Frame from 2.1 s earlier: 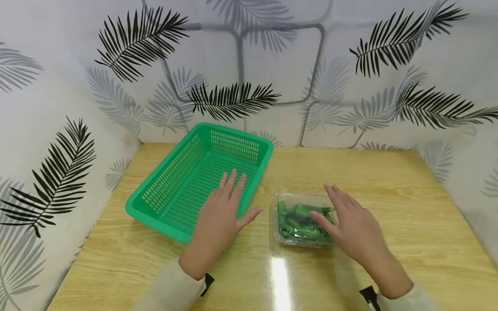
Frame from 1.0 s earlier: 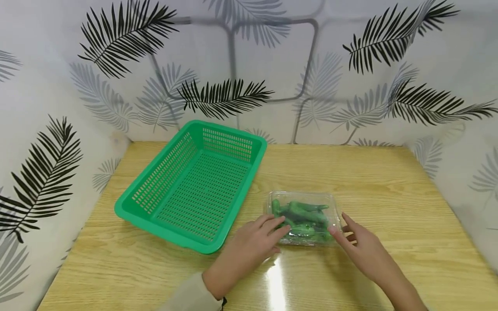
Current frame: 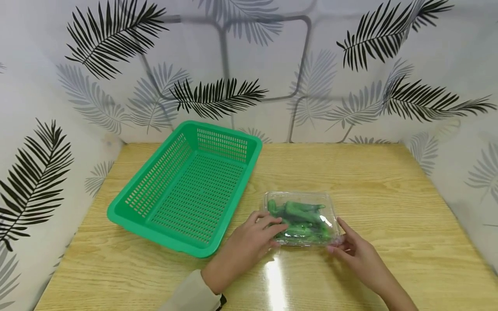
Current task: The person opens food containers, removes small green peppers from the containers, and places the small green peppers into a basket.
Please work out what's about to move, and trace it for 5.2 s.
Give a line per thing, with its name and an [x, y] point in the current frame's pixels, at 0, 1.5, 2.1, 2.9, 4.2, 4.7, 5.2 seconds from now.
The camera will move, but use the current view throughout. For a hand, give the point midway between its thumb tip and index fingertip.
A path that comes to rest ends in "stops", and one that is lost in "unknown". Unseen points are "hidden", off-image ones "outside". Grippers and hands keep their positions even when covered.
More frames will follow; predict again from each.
left hand: [282, 229] [280, 224] [285, 214] [267, 182] [275, 161] [275, 163] [276, 157]

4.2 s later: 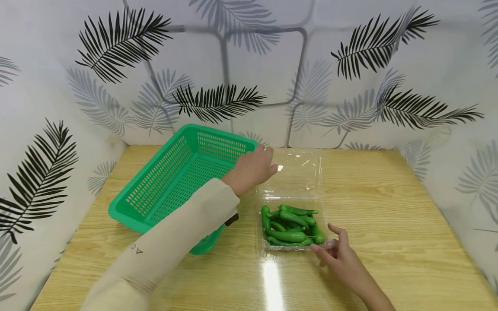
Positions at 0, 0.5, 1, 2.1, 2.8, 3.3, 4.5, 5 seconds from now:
green plastic basket: [188, 188] [188, 188] [188, 188] [188, 188] [188, 188] [188, 188] [194, 194] [199, 204]
left hand: [271, 164] [272, 166] [274, 161] [301, 183] [193, 154] [145, 172] [148, 182] [149, 195]
right hand: [316, 228] [316, 228] [317, 228] [317, 225] [297, 220] [292, 231] stops

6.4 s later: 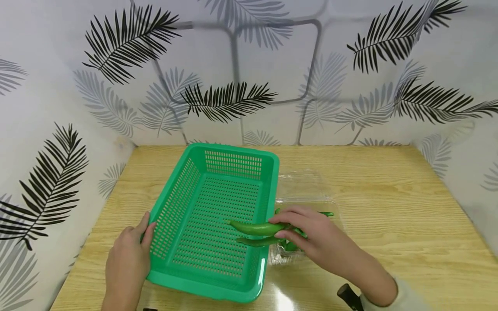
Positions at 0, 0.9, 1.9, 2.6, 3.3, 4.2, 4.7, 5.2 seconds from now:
pair of small green peppers: [261, 233] [217, 261] [220, 270] [222, 261] stops
small green pepper: [307, 221] [307, 221] [307, 221] [307, 221] [307, 221] [306, 220] [306, 220] [308, 210]
right hand: [272, 224] [227, 249] [237, 254] [231, 241] [291, 213] [305, 217] [305, 216] [305, 208]

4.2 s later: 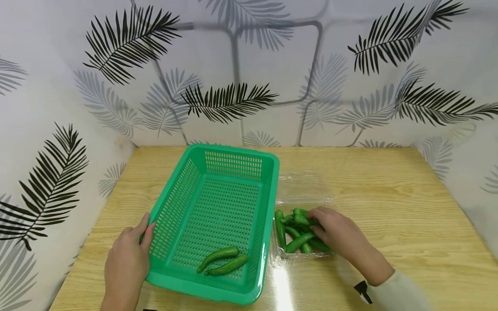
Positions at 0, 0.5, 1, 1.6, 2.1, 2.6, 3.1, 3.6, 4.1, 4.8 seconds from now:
small green pepper: [307, 221] [307, 221] [308, 211] [277, 211] [221, 230] [219, 243] [221, 264] [221, 264] [225, 262] [225, 262]
right hand: [305, 218] [305, 217] [305, 209] [278, 209] [230, 225] [227, 234] [230, 251] [230, 250] [222, 237] [277, 209]

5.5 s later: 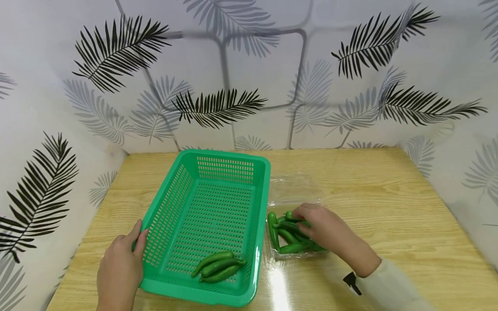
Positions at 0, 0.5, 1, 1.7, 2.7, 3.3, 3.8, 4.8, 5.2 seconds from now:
small green pepper: [293, 226] [291, 226] [291, 226] [292, 213] [214, 228] [209, 245] [213, 254] [220, 254] [220, 254]
right hand: [292, 217] [293, 223] [292, 223] [292, 210] [224, 222] [218, 236] [225, 239] [211, 229] [228, 209]

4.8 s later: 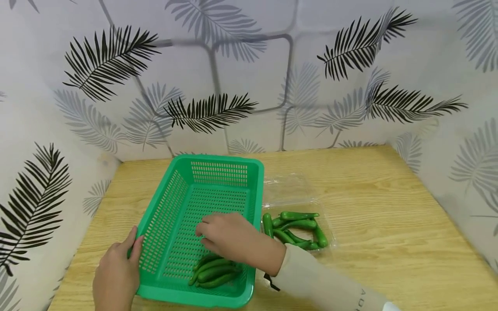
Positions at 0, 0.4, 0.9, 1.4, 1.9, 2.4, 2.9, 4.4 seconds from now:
small green pepper: [299, 216] [299, 216] [297, 216] [295, 216] [295, 216] [295, 216] [294, 213] [215, 225]
right hand: [206, 233] [222, 212] [268, 199] [287, 210] [295, 212] [293, 213] [294, 210] [224, 219]

